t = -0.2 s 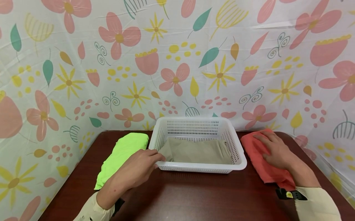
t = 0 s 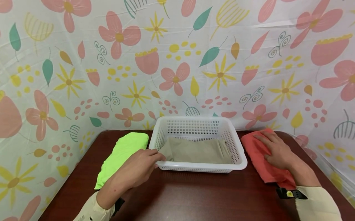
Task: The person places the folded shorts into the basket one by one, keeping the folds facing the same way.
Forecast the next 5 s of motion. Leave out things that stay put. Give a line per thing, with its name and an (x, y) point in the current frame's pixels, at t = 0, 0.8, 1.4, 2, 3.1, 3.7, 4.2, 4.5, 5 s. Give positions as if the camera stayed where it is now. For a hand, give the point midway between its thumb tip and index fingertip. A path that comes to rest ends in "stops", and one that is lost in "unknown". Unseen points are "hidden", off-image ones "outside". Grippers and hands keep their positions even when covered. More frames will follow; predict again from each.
coral red folded shorts: (266, 157) (266, 156) (266, 157) (267, 160) (270, 169) (270, 172) (270, 175) (271, 176) (270, 179)
right hand: (264, 145) (265, 151) (265, 153) (266, 155) (264, 162) (264, 164) (264, 167) (267, 167) (267, 170)

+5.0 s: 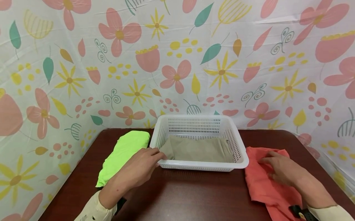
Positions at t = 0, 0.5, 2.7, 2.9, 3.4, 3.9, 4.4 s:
coral red folded shorts: (272, 178) (270, 180) hidden (253, 197) (249, 199) (244, 200) (238, 201)

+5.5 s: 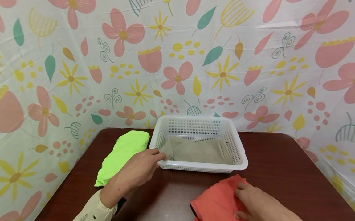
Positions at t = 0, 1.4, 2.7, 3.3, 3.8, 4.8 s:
coral red folded shorts: (225, 204) (208, 205) (199, 205) stops
right hand: (242, 208) (226, 210) (215, 212) (213, 213) (214, 213) (214, 209)

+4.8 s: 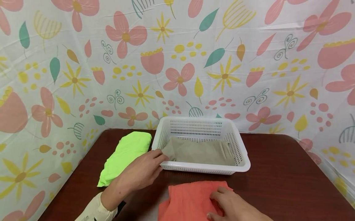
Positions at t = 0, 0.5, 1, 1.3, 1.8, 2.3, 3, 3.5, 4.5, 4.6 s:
left hand: (171, 164) (171, 166) (172, 170) (172, 176) (174, 188) (177, 194) (181, 193) (183, 192) (185, 196) (185, 197)
right hand: (215, 210) (221, 207) (225, 201) (227, 200) (229, 199) (230, 199) (232, 196) (233, 197) (230, 197) (229, 198)

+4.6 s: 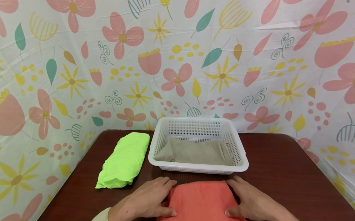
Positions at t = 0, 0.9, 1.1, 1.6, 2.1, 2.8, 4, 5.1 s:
coral red folded shorts: (201, 206) (200, 209) (200, 209) (200, 210) (200, 210) (200, 212) stops
left hand: (183, 198) (182, 207) (182, 207) (187, 205) (188, 211) (186, 218) outside outside
right hand: (228, 198) (229, 205) (229, 206) (228, 205) (226, 205) (224, 207) (219, 206) (219, 207)

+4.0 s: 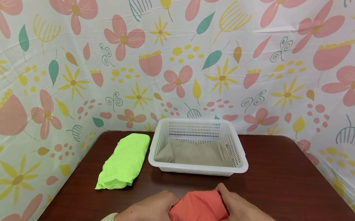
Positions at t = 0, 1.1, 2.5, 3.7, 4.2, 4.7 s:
coral red folded shorts: (199, 215) (198, 215) (197, 214) (197, 209) (197, 205) (198, 199)
left hand: outside outside (183, 220) (184, 215) (184, 209) (185, 198)
right hand: (219, 207) (219, 208) (218, 206) (221, 200) (219, 193) (221, 187)

